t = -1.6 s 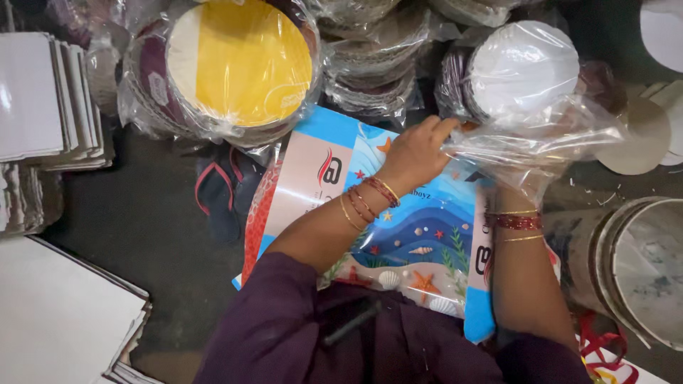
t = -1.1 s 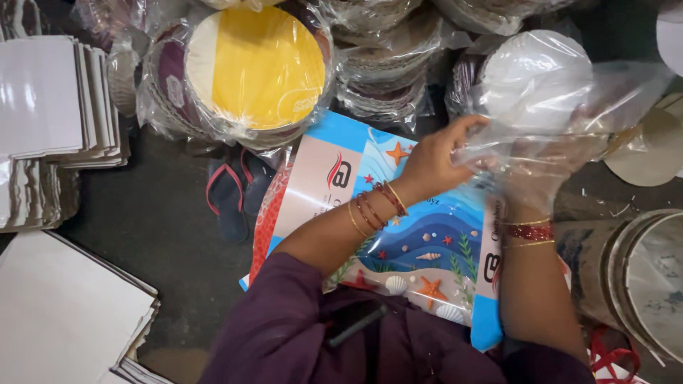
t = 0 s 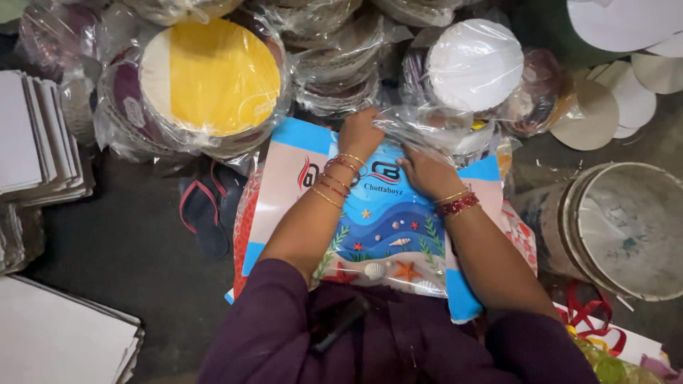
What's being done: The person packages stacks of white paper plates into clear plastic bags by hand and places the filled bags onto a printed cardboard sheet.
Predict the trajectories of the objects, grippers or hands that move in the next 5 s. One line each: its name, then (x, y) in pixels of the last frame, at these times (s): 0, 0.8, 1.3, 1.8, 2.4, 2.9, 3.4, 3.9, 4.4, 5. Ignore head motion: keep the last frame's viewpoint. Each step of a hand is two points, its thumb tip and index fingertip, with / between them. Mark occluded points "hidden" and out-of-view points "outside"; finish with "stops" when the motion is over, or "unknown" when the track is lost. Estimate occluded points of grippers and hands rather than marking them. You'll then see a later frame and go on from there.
clear plastic bag: (427, 130) (407, 128) (411, 133) (407, 134) (407, 134) (410, 132) (410, 121) (410, 118) (417, 120) (424, 115)
left hand: (376, 128)/(379, 115) (377, 121)/(372, 117) (380, 121)/(377, 113) (376, 126)/(373, 117) (375, 129)/(375, 122) (375, 128)/(378, 120) (371, 110)/(370, 116) (370, 120)/(369, 110) (376, 119)/(374, 109) (390, 114)/(384, 107)
right hand: (400, 161)/(404, 142) (387, 172)/(387, 147) (384, 173)/(386, 151) (449, 294)/(424, 267) outside outside (410, 162)/(431, 126) (413, 161)/(424, 139) (415, 163)/(429, 152) (419, 163)/(433, 148)

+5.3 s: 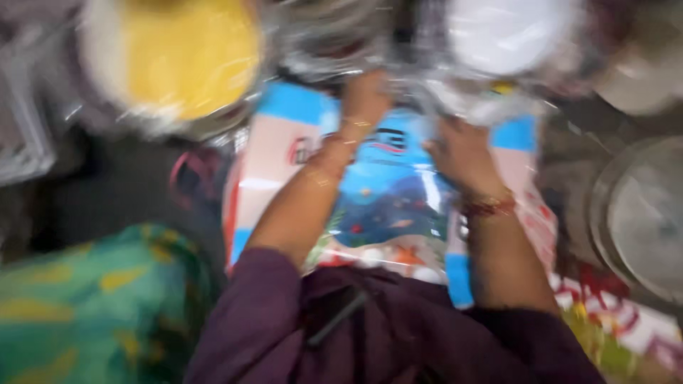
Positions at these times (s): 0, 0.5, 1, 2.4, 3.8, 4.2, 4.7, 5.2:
clear plastic bag: (427, 96) (434, 91) (433, 88) (458, 94) (429, 94) stops
left hand: (389, 91)/(388, 82) (394, 93)/(393, 84) (398, 86)/(389, 62) (405, 108)/(418, 85) (394, 94)/(397, 84) (392, 95)/(397, 86) (392, 92)/(392, 84) (387, 93)/(390, 84)
right hand: (428, 147)/(434, 112) (429, 147)/(442, 120) (469, 120)/(472, 109) (492, 119)/(495, 115) (458, 120)/(456, 125) (459, 120)/(456, 126) (513, 153)/(471, 136) outside

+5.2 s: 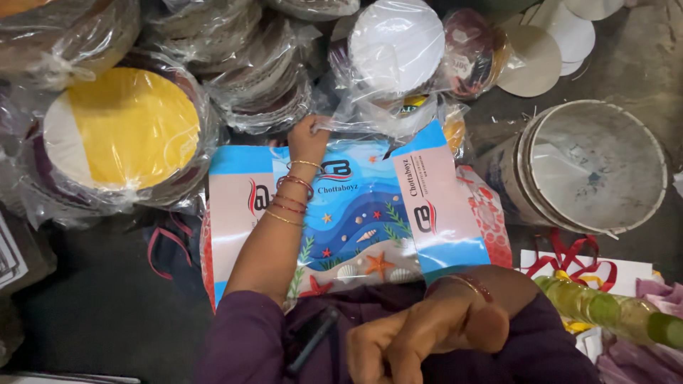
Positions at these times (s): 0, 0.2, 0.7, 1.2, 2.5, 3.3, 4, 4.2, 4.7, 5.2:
clear plastic bag: (363, 117) (369, 115) (378, 116) (365, 117) (365, 116) (381, 109) (382, 115) (374, 117) stops
left hand: (327, 125)/(327, 117) (330, 121)/(328, 114) (334, 120)/(330, 112) (326, 124)/(327, 115) (328, 122)/(327, 117) (341, 114)/(339, 106) (338, 127)/(339, 115) (337, 130)/(335, 122) (335, 130)/(333, 124) (328, 123)/(326, 119)
right hand: (501, 312)/outside (504, 259)/(421, 308) (448, 103)/(432, 114) (379, 150)/(379, 153) (373, 157)/(374, 157) (380, 153)/(381, 149) (368, 157)/(368, 154) (365, 160)/(365, 156) (368, 165)/(368, 162) (369, 165)/(369, 162)

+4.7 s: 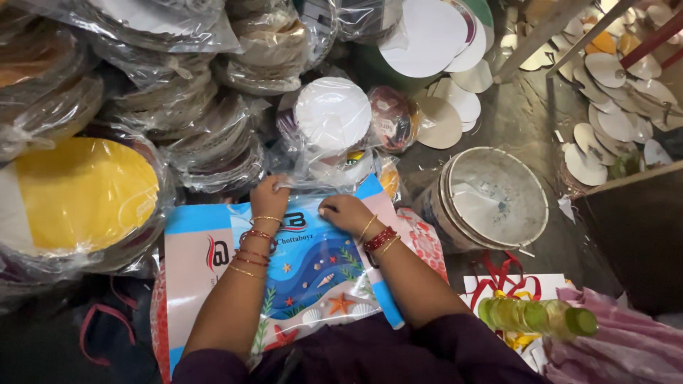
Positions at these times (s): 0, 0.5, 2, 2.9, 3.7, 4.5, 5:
clear plastic bag: (326, 173) (322, 171) (323, 174) (321, 175) (320, 173) (321, 160) (310, 159)
wrapped stack of white plates: (333, 113) (333, 113) (333, 113) (333, 113) (333, 113) (333, 113) (341, 100)
left hand: (288, 184)/(286, 178) (281, 178)/(279, 175) (285, 179)/(282, 176) (286, 179)/(283, 177) (284, 178)/(280, 174) (306, 168)/(298, 161) (316, 190)/(310, 172)
right hand: (322, 213)/(322, 210) (322, 213)/(322, 210) (324, 212)/(324, 209) (324, 213)/(324, 210) (325, 210)/(325, 208) (347, 154)/(343, 146) (359, 118)/(365, 104)

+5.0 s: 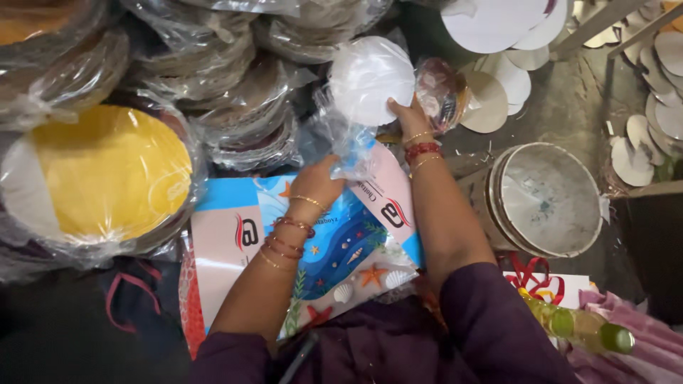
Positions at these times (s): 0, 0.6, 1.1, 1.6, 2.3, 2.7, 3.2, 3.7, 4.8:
clear plastic bag: (336, 144) (371, 175) (366, 174) (370, 173) (374, 177) (367, 174) (376, 172) (373, 169) (357, 130)
wrapped stack of white plates: (371, 80) (448, 6) hidden hidden hidden hidden hidden hidden hidden
left hand: (341, 177)/(335, 158) (357, 211)/(359, 194) (355, 206)/(357, 191) (355, 206)/(359, 188) (361, 206)/(363, 190) (359, 203)/(362, 188) (360, 204)/(362, 190) (359, 206)/(360, 191) (352, 169)/(352, 149)
right hand: (389, 100)/(396, 85) (479, 8)/outside (318, 80)/(306, 36) (487, 356)/(425, 359) (528, 331)/(483, 350) (603, 308)/(517, 343) (541, 122)/(503, 175) (499, 102)/(482, 142) (460, 117)/(440, 149)

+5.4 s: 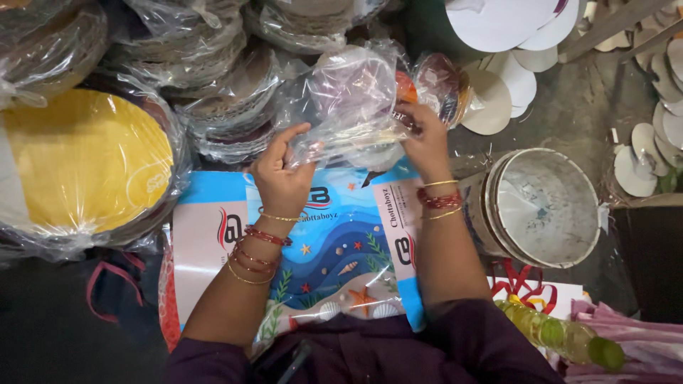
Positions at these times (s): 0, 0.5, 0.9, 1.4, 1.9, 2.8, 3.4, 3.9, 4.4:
clear plastic bag: (347, 117) (326, 115) (327, 129) (346, 198) (334, 176) (347, 177) (369, 169) (384, 166) (360, 135)
wrapped stack of orange printed plates: (399, 107) (394, 115) (399, 114) (403, 119) (399, 117) (406, 121) (413, 128) stops
left hand: (320, 146)/(307, 125) (273, 125)/(270, 115) (277, 131)/(275, 130) (365, 223)/(357, 221) (351, 197)/(341, 195) (357, 193)/(343, 192) (360, 172)/(358, 166) (355, 158)/(353, 156) (329, 142)/(319, 128)
right hand: (397, 119)/(400, 97) (412, 121)/(426, 108) (401, 132)/(402, 125) (418, 132)/(431, 117) (412, 129)/(424, 121) (443, 142)/(444, 145) (493, 77)/(492, 77) (492, 119)/(496, 102) (483, 157)/(486, 120)

